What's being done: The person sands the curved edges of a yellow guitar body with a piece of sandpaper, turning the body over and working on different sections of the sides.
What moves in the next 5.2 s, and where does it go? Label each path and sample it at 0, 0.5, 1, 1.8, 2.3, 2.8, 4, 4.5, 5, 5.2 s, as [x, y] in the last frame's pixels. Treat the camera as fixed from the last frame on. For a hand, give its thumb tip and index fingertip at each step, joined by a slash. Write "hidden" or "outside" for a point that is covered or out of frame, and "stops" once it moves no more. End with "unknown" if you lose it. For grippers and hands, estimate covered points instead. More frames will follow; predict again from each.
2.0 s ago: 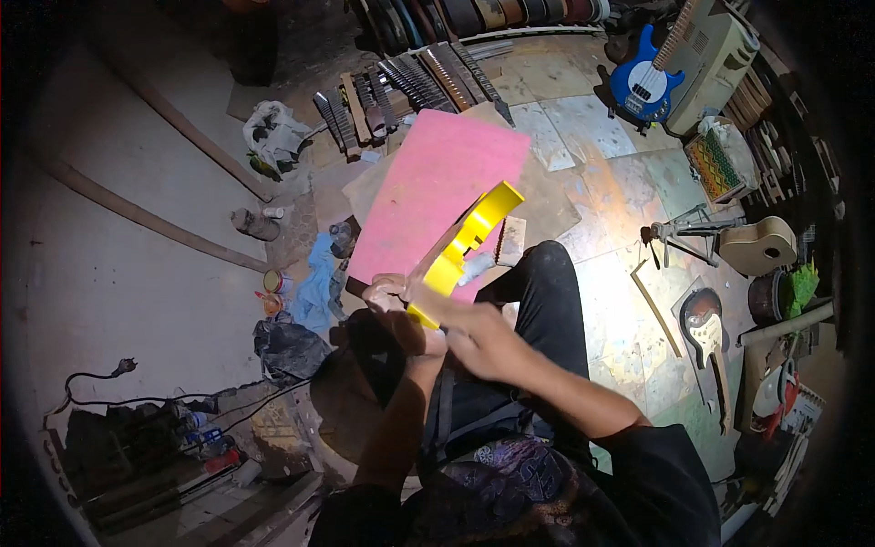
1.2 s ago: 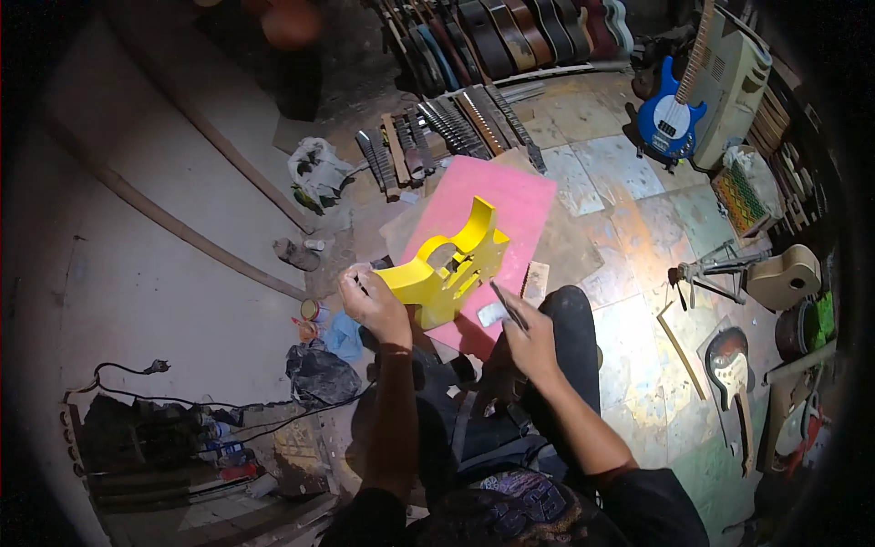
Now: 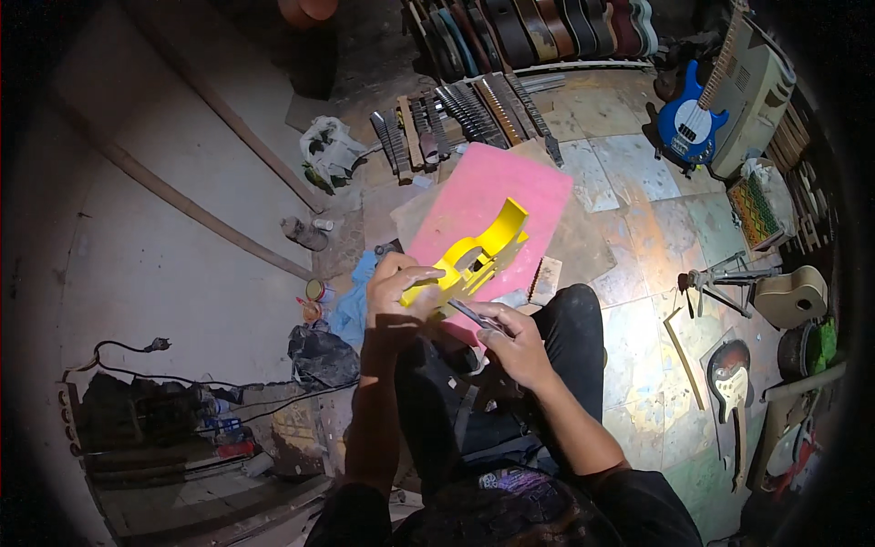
yellow guitar body: [469, 265] [462, 261] [465, 262] [480, 277] [480, 269] [482, 271] [482, 265] [486, 274] [486, 261] [482, 263]
folded piece of sandpaper: [474, 316] [465, 307] [468, 295] [436, 308] [459, 288] [466, 291] [503, 251] [507, 253] [478, 279] [477, 289]
left hand: [438, 288]/[436, 276] [418, 264]/[415, 265] [363, 263]/[376, 244] [400, 308]/[415, 300] [443, 307]/[430, 309] [446, 309]/[437, 314] [449, 300]/[445, 302] [461, 308]/[455, 312] [453, 301]/[448, 306] [447, 300]/[442, 304]
right hand: [480, 334]/[466, 310] [484, 326]/[469, 305] [480, 328]/[461, 289] [464, 336]/[432, 309] [487, 303]/[469, 271] [498, 316]/[465, 283] [516, 272]/[496, 239] [529, 276]/[505, 240] [509, 299]/[479, 260] [505, 301]/[476, 267]

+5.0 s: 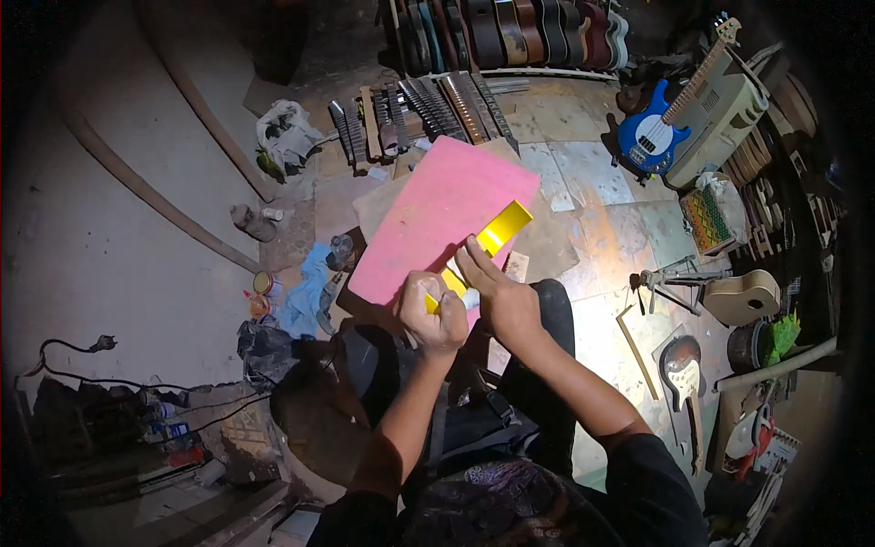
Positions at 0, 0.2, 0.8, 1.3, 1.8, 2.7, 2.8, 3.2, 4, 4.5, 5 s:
yellow guitar body: [476, 252] [472, 254] [461, 258] [456, 256] [447, 252] [450, 269] [457, 269] [469, 267] [446, 268] [459, 270] [464, 266]
folded piece of sandpaper: [459, 271] [458, 281] [484, 248] [525, 274] [496, 289] [404, 303] [450, 271] [443, 271] [483, 235] [470, 253] [443, 281]
left hand: [441, 292]/[435, 297] [434, 291]/[428, 295] [422, 284]/[417, 290] [411, 257]/[408, 272] [398, 238]/[383, 246] [341, 293]/[382, 273] [350, 301]/[392, 273] [388, 329]/[423, 263] [509, 267]/[492, 247] [496, 267]/[481, 258] [495, 270]/[478, 264]
right hand: [489, 292]/[462, 251] [485, 294]/[458, 258] [506, 263]/[481, 232] [532, 296]/[525, 276] [495, 312]/[493, 280] [424, 330]/[406, 288] [457, 298]/[447, 258] [462, 309]/[439, 268] [509, 291]/[476, 240] [499, 306]/[465, 248] [477, 318]/[444, 268]

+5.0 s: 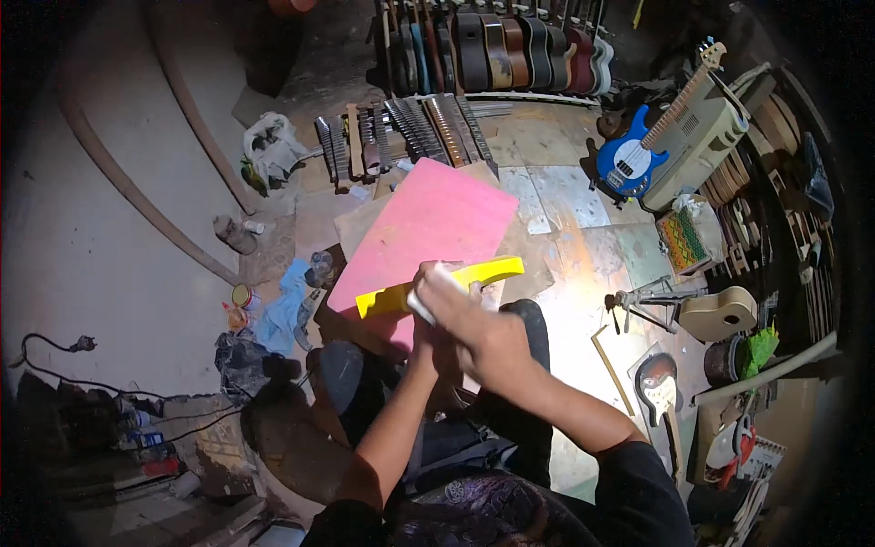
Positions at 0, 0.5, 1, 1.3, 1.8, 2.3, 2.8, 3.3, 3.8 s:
yellow guitar body: [444, 284] [442, 281] [441, 296] [429, 294] [439, 291] [455, 285] [455, 284] [451, 285] [425, 280]
folded piece of sandpaper: [425, 297] [428, 298] [428, 306] [430, 294] [457, 279] [483, 259] [498, 248] [499, 249] [521, 267]
left hand: [474, 289]/[458, 283] [447, 284]/[436, 271] [439, 311]/[421, 297] [429, 311]/[411, 296] [445, 311]/[422, 293] [458, 309]/[437, 286] [462, 307]/[439, 287] [457, 311]/[433, 290] [411, 302]/[382, 277]
right hand: [456, 334]/[428, 284] [460, 329]/[435, 286] [450, 331]/[433, 293] [447, 323]/[429, 286] [468, 311]/[454, 277] [491, 297]/[479, 260] [503, 281]/[496, 246] [510, 275]/[501, 245] [532, 279]/[530, 280]

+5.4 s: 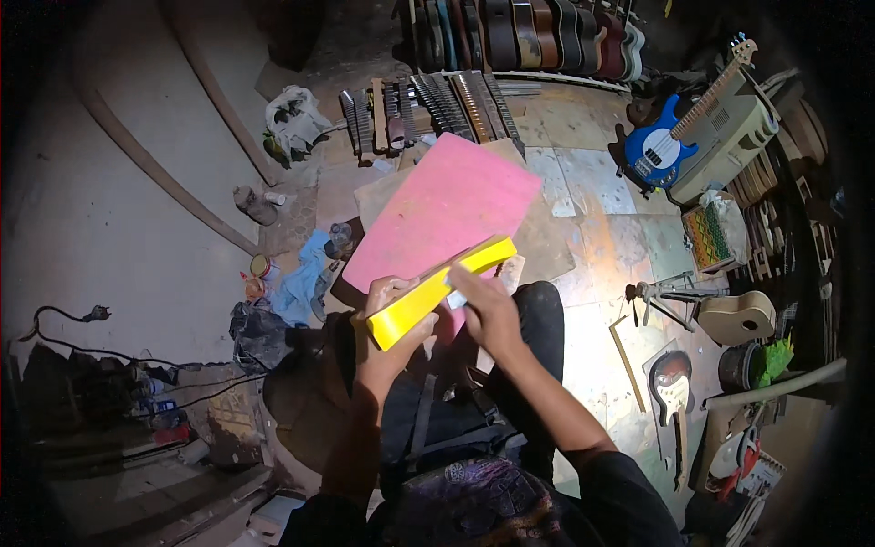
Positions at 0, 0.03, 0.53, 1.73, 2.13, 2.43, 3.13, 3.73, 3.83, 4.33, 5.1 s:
yellow guitar body: [435, 290] [435, 288] [448, 289] [458, 286] [453, 285] [444, 282] [450, 282] [453, 280] [453, 282] [458, 273] [460, 277]
folded piece of sandpaper: [457, 294] [461, 287] [475, 285] [493, 272] [467, 285] [461, 305] [459, 296] [459, 320] [464, 288] [455, 290] [454, 289]
left hand: [436, 319]/[408, 286] [435, 320]/[407, 288] [445, 316]/[424, 290] [464, 296]/[444, 276] [460, 304]/[436, 280] [456, 306]/[431, 281] [458, 297]/[444, 276] [474, 298]/[457, 267] [472, 302]/[459, 273] [468, 289]/[453, 265] [455, 295]/[444, 273]
right hand: [468, 305]/[456, 270] [473, 297]/[461, 263] [490, 288]/[482, 257] [502, 276]/[493, 249] [485, 299]/[466, 273] [473, 325]/[446, 295] [485, 338]/[458, 298] [497, 348]/[460, 298] [493, 337]/[460, 283] [473, 333]/[445, 285] [463, 334]/[436, 289]

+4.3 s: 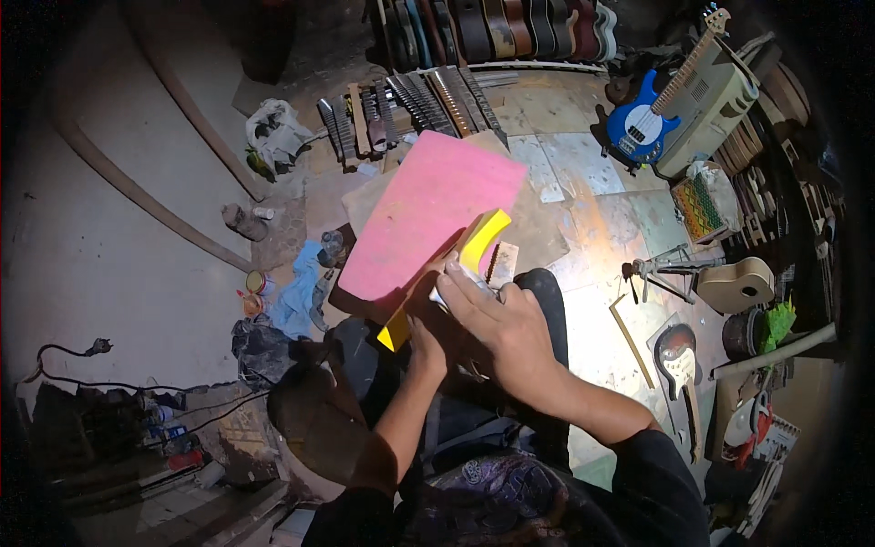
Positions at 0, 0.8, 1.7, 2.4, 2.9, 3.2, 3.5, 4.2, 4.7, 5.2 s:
yellow guitar body: [454, 271] [456, 275] [434, 286] [413, 285] [414, 287] [417, 282] [416, 285] [439, 274] [434, 264] [450, 272]
folded piece of sandpaper: [453, 289] [452, 288] [428, 320] [438, 259] [444, 264] [436, 266] [427, 275] [487, 223] [451, 278] [447, 277]
left hand: [466, 286]/[449, 263] [453, 293]/[441, 272] [442, 305]/[417, 283] [418, 311]/[388, 290] [421, 314]/[394, 289] [423, 307]/[395, 284] [422, 311]/[395, 292] [449, 291]/[420, 272] [441, 294]/[416, 266] [455, 293]/[432, 274]
right hand: [475, 329]/[443, 285] [465, 331]/[433, 290] [458, 343]/[425, 306] [462, 273]/[439, 243] [462, 289]/[437, 257] [453, 292]/[430, 262] [451, 289]/[429, 259] [500, 246]/[486, 221] [457, 292]/[440, 262] [468, 299]/[439, 258]

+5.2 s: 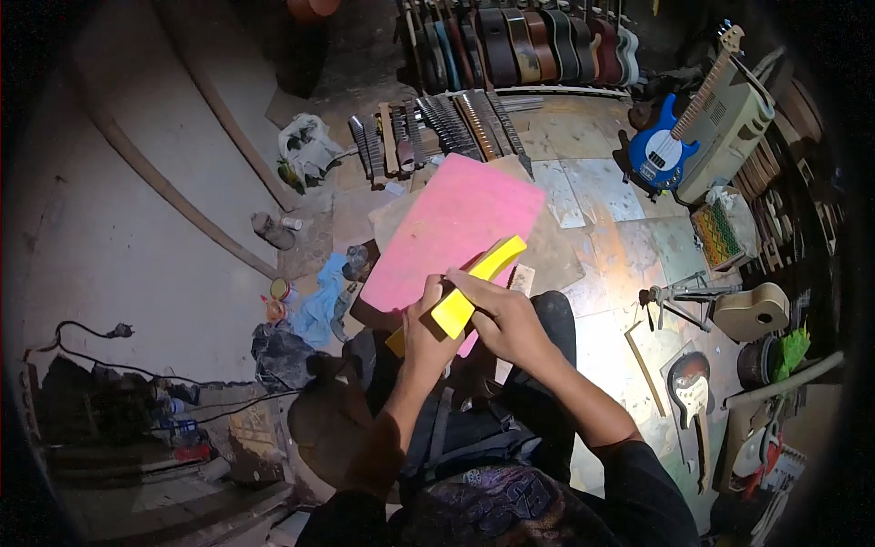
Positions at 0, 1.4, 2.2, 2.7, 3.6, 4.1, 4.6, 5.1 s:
yellow guitar body: [465, 287] [460, 291] [436, 293] [433, 294] [441, 292] [436, 296] [435, 297] [444, 302]
folded piece of sandpaper: [461, 290] [427, 316] [482, 255] [451, 288] [472, 277] [458, 295] [460, 284] [446, 313]
left hand: [468, 306]/[448, 287] [459, 311]/[448, 287] [434, 322]/[414, 293] [435, 322]/[414, 292] [441, 317]/[422, 289] [437, 322]/[418, 294] [438, 324]/[417, 296] [448, 330]/[426, 301]
right hand: [479, 312]/[454, 272] [460, 360]/[420, 316] [496, 275]/[481, 240] [476, 305]/[457, 274] [487, 285]/[471, 262] [479, 300]/[460, 278] [474, 308]/[453, 280] [463, 324]/[446, 299]

